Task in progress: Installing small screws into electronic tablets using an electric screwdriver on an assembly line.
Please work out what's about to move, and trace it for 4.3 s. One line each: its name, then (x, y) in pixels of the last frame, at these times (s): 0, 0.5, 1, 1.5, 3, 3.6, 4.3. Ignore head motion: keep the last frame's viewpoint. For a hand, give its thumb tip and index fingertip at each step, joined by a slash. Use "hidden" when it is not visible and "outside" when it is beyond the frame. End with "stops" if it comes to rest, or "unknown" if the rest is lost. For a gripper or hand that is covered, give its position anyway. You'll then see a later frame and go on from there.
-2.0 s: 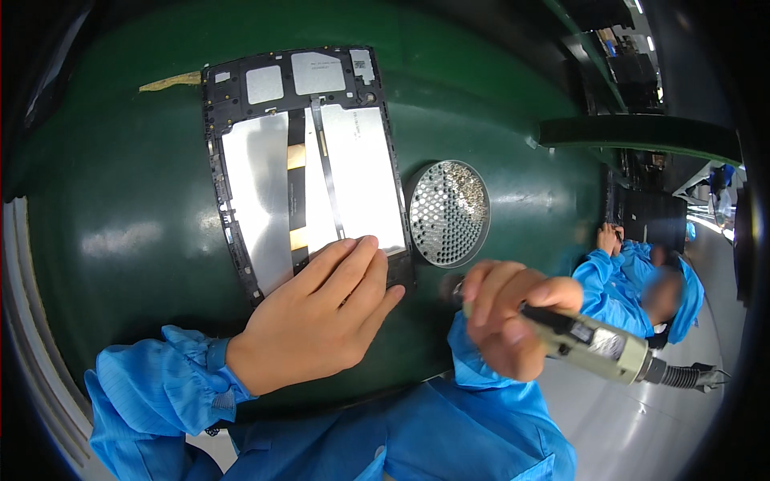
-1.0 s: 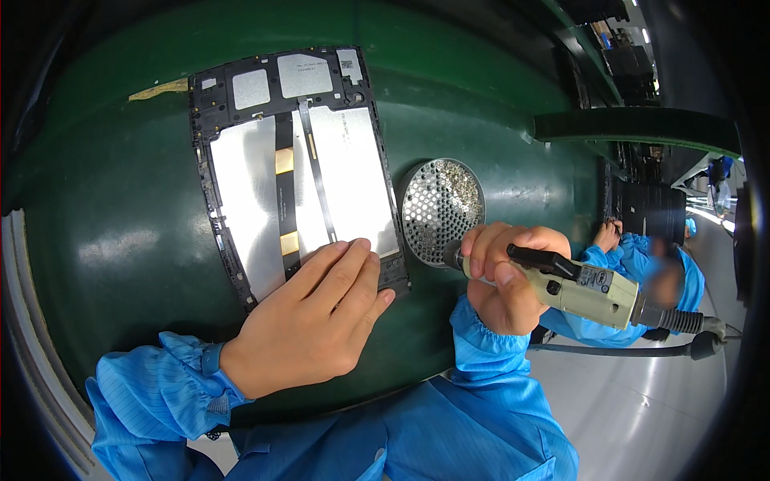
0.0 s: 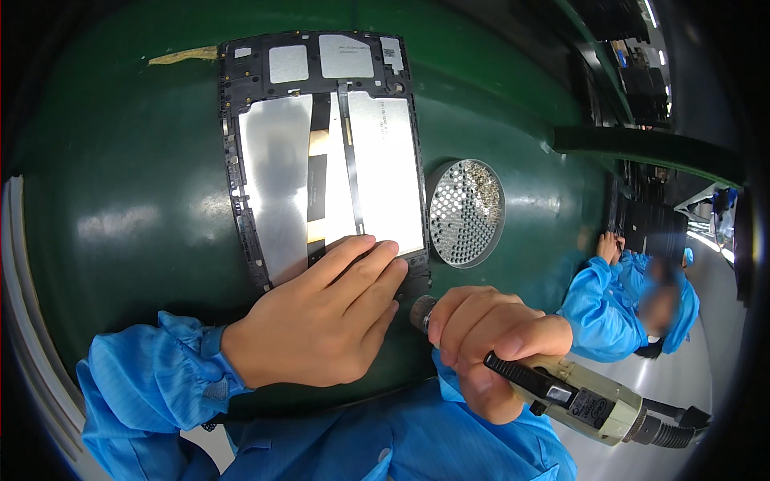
pale green electric screwdriver: (571, 394) (559, 391) (612, 351) (597, 294) (601, 293) (592, 254) (620, 246)
open tablet with black frame: (327, 166) (329, 164) (329, 169) (330, 172) (326, 164) outside outside
left hand: (379, 320)/(379, 296) (378, 315)/(381, 301) (375, 303)/(385, 288) (364, 286)/(369, 289) (337, 309)/(356, 301) (270, 43)/(302, 17) (364, 187)/(392, 144)
right hand: (463, 376)/(516, 343) (448, 364)/(494, 338) (552, 325)/(589, 291) (548, 271)/(575, 250) (552, 268)/(578, 247) (558, 234)/(576, 211) (595, 240)/(600, 186)

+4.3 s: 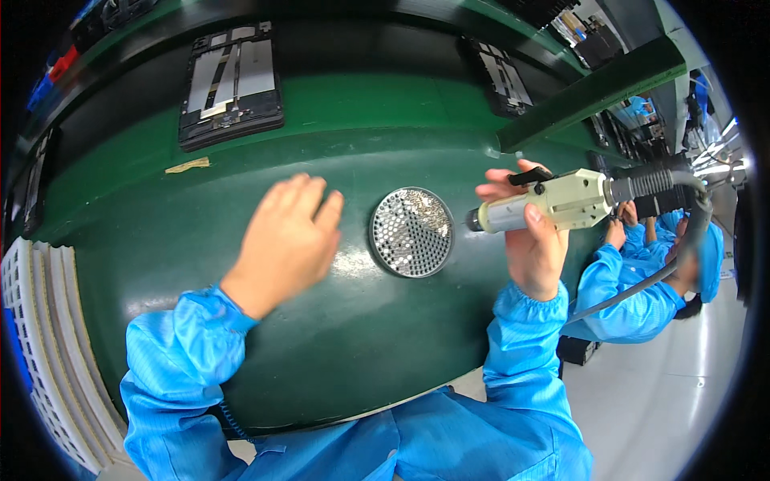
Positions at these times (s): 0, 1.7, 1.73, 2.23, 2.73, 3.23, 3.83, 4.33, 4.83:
pale green electric screwdriver: (559, 202) (512, 201) (512, 201) (519, 199) (579, 205) (589, 214) (594, 213) (595, 206) (567, 198)
left hand: (328, 235)/(335, 197) (377, 239)/(378, 226) (378, 238)/(378, 226) (387, 237)/(367, 240) (401, 234)/(381, 242) (407, 227)/(391, 236) (421, 237)/(428, 217) (422, 223)/(426, 196) (467, 119)/(473, 91)
right hand: (525, 208)/(520, 159) (460, 204)/(475, 174) (461, 203)/(475, 174) (475, 201)/(491, 170) (547, 195)/(567, 173) (560, 202)/(577, 191) (570, 200)/(581, 195) (564, 197)/(576, 184) (538, 198)/(552, 175)

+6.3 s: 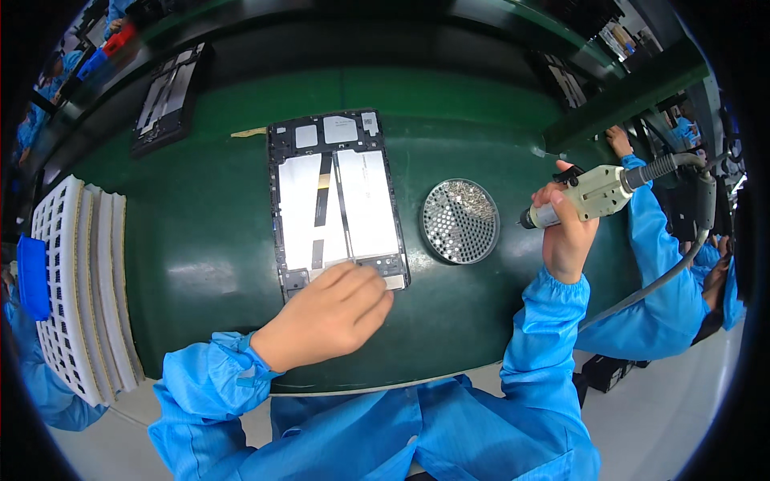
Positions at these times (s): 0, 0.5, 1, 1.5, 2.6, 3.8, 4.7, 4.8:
pale green electric screwdriver: (587, 196) (588, 197) (592, 197) (608, 233) (489, 241) (542, 205) (561, 219) (550, 235)
open tablet with black frame: (336, 202) (338, 199) (336, 197) (341, 187) (335, 188) (347, 188) stops
left hand: (366, 316)/(379, 290) (375, 304)/(383, 288) (378, 304)/(383, 285) (381, 285)/(402, 268) (389, 285)/(397, 270) (391, 294)/(408, 281) (397, 296)/(401, 288) (396, 297)/(400, 286)
right hand: (552, 194)/(559, 163) (552, 195)/(558, 165) (559, 191)/(562, 163) (583, 228)/(591, 176) (447, 264)/(457, 223) (500, 218)/(511, 182) (532, 233)/(545, 188) (519, 256)/(539, 206)

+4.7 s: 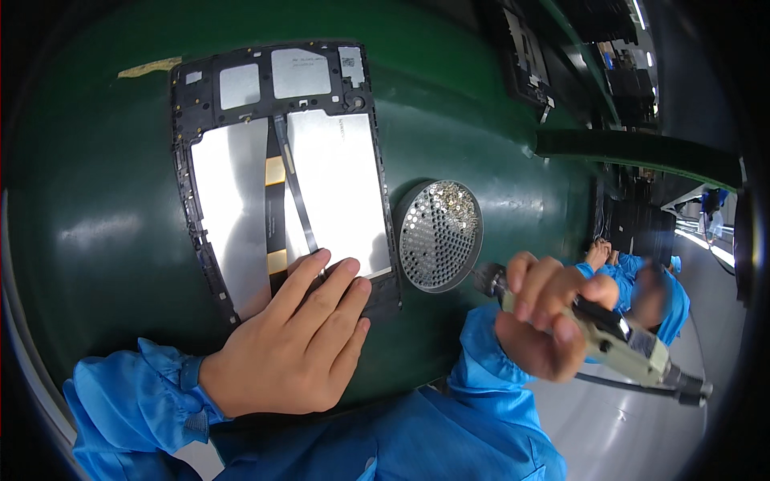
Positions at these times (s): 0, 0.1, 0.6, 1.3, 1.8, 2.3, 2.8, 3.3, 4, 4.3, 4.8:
pale green electric screwdriver: (608, 337) (598, 368) (526, 429) (552, 405) (594, 349) (591, 340) (589, 334) (585, 327) (568, 282) (558, 264) (554, 261)
open tablet with black frame: (284, 183) (287, 182) (294, 192) (311, 199) (290, 204) (293, 196) (293, 198) (305, 213) outside outside outside
open tablet with black frame: (528, 58) (528, 58) (528, 58) (528, 58) (528, 58) (528, 58) (528, 58) (528, 58) (528, 58) (515, 13) outside
left hand: (353, 336)/(358, 324) (352, 336)/(356, 322) (357, 343)/(358, 328) (363, 341)/(373, 328) (335, 332)/(346, 319) (327, 333)/(330, 326) (333, 338)/(327, 332) (319, 333)/(332, 318) (223, 26)/outside (416, 63)/(445, 13) outside
right hand: (566, 332)/(600, 281) (552, 370)/(596, 319) (429, 409)/(471, 388) (460, 394)/(499, 370) (550, 337)/(578, 300) (543, 328)/(567, 293) (542, 325)/(566, 288) (542, 314)/(568, 280) (528, 264)/(553, 244) (527, 246)/(548, 231) (525, 243)/(546, 230)

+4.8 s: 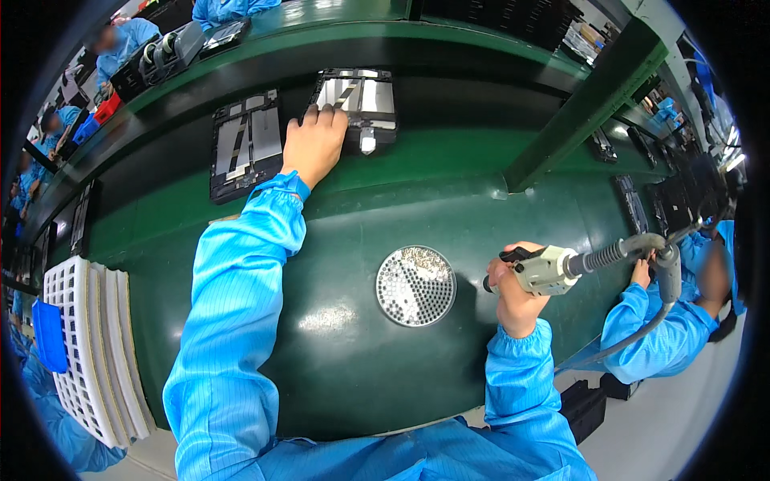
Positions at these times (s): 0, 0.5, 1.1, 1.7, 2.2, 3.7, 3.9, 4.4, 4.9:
pale green electric screwdriver: (539, 271) (546, 267) (545, 269) (545, 272) (544, 276) (473, 282) (471, 282) (472, 281) (480, 287)
open tablet with black frame: (354, 106) (296, 301) (312, 298) (318, 293) (318, 289) (318, 273) (312, 271) (309, 268) (311, 274)
left hand: (331, 130)/(335, 116) (276, 349)/(270, 333) (296, 378)/(298, 357) (351, 381)/(359, 367) (359, 359)/(363, 347) (364, 364)/(380, 350) (363, 359)/(379, 345) stops
right hand: (503, 267)/(515, 247) (501, 267)/(517, 241) (499, 269)/(508, 246) (495, 272)/(506, 249) (496, 273)/(505, 249) (441, 301)/(443, 257) (438, 295)/(447, 259) stops

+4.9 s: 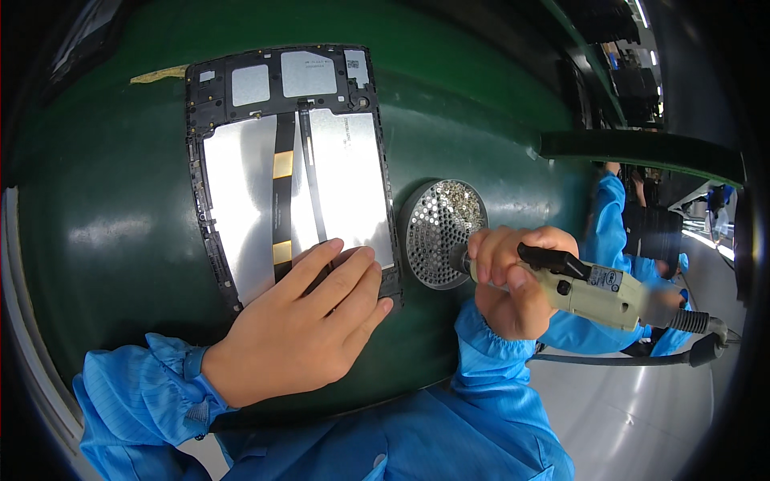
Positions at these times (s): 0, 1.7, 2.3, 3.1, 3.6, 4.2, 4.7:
pale green electric screwdriver: (581, 286) (623, 376) (605, 358) (585, 348) (600, 356) (600, 352) (598, 338)
left hand: (356, 314)/(382, 299) (387, 373)/(398, 355) (243, 225)/(256, 225) (279, 419)/(285, 406) (327, 419)/(336, 444) (365, 426)/(302, 474) (332, 408)/(295, 480)
right hand: (516, 273)/(541, 233) (602, 385)/(642, 332) (592, 361)/(632, 305) (581, 347)/(602, 313) (569, 341)/(600, 293) (570, 338)/(598, 296) (568, 329)/(592, 282)

